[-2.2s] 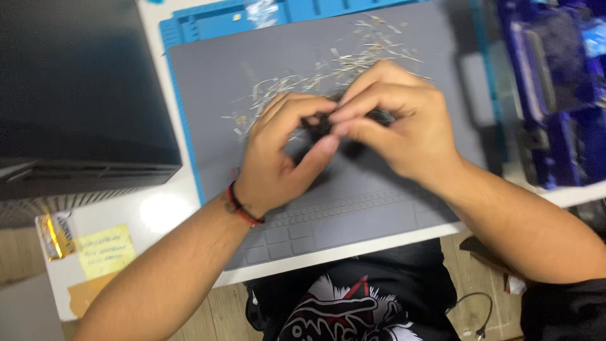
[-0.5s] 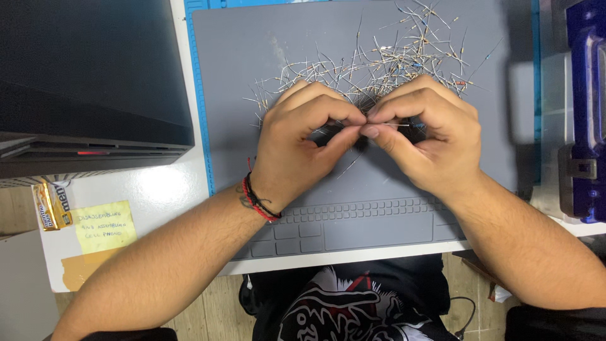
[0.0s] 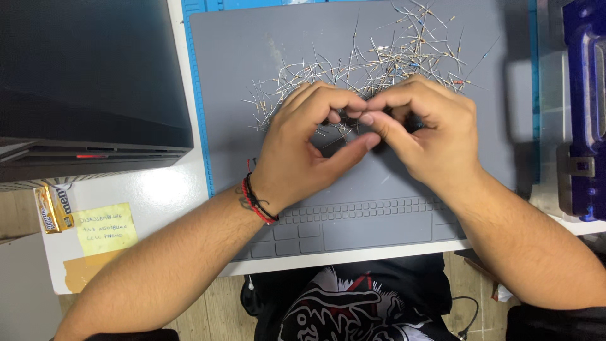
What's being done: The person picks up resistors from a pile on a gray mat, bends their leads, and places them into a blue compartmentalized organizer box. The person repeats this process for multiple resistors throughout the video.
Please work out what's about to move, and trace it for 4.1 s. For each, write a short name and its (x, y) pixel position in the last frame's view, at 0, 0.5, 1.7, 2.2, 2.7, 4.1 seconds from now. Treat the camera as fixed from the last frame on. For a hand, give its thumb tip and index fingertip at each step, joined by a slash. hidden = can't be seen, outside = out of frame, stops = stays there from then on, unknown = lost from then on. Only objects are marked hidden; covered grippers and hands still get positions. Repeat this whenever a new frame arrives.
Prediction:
small thin resistor: (365, 113) (366, 115) (378, 134) (375, 126) (376, 130) (378, 137)
left hand: (371, 135)/(362, 113) (360, 118)/(360, 122) (367, 132)/(374, 136) (366, 130)/(367, 133) (368, 134)/(369, 136) (366, 137)/(373, 140)
right hand: (361, 111)/(369, 109) (364, 111)/(377, 107) (376, 129)/(392, 136) (376, 130)/(390, 128) (368, 139)/(391, 129) (381, 132)/(386, 136)

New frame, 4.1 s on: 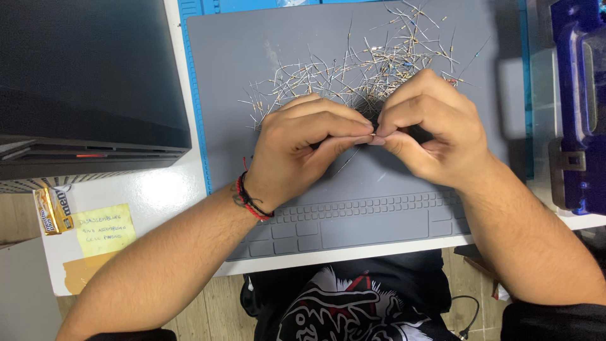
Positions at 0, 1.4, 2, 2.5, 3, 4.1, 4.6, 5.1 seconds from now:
small thin resistor: (373, 134) (371, 126) (369, 124) (372, 133) (370, 139) (554, 170) hidden hidden
right hand: (376, 130)/(381, 134) (380, 120)/(387, 120) (389, 109)/(395, 108) (381, 123)/(386, 125) (381, 126)/(391, 130) outside unknown

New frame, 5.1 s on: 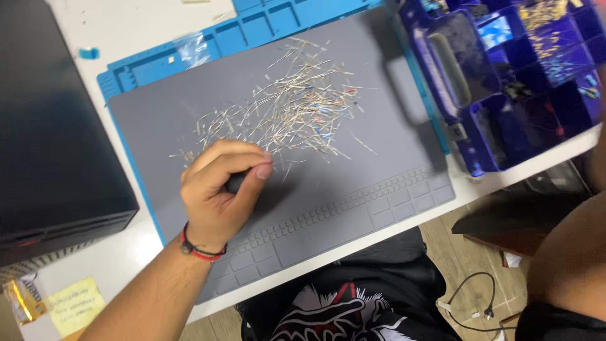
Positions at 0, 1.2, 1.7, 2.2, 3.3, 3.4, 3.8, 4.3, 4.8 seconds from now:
larger blue resistor: (325, 134) (316, 128) (320, 132) (307, 132) (285, 135) (285, 134) (274, 144) (275, 151) (294, 125)
left hand: (262, 161)/(267, 165) (240, 169)/(249, 200) (241, 169)/(251, 200) (253, 153)/(257, 168) (257, 143)/(259, 142) (257, 144)/(259, 140) (266, 151)/(267, 146) (263, 153)/(269, 155) (257, 150)/(258, 148)
right hand: (587, 84)/(583, 54) (328, 132)/(323, 122) (325, 139)/(332, 130) (309, 133)/(315, 134) (281, 140)/(277, 134) (279, 142)/(277, 132) (277, 142)/(274, 138) (290, 144)/(286, 148) (287, 130)/(286, 124)

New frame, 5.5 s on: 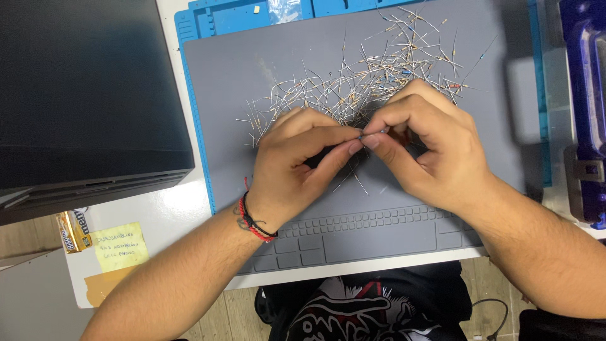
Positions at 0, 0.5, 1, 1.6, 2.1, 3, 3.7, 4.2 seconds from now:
larger blue resistor: (364, 135) (322, 133) (349, 136) (357, 141) (361, 145) (360, 140) (360, 144) (345, 133)
left hand: (358, 143)/(358, 138) (343, 134)/(352, 101) (350, 141)/(352, 134) (356, 146)/(354, 137) (354, 149)/(355, 142) (353, 147)/(351, 141) (348, 147)/(353, 146) (343, 138)/(336, 135)
right hand: (367, 132)/(373, 134) (384, 124)/(383, 100) (379, 121)/(365, 117) (374, 132)/(372, 135) (371, 135)/(373, 137) (376, 130)/(374, 133) (386, 128)/(382, 136) (399, 123)/(401, 110)

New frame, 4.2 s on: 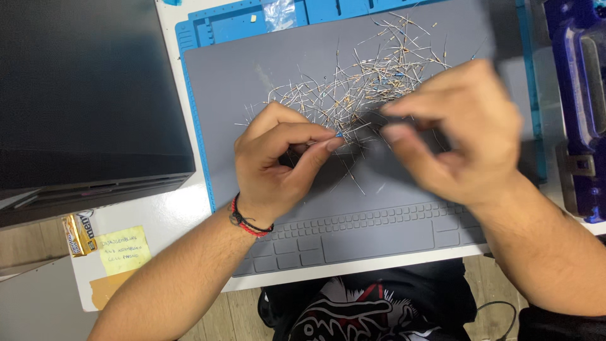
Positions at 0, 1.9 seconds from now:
left hand: (337, 139)/(330, 136) (324, 133)/(315, 133)
right hand: (390, 123)/(392, 111) outside

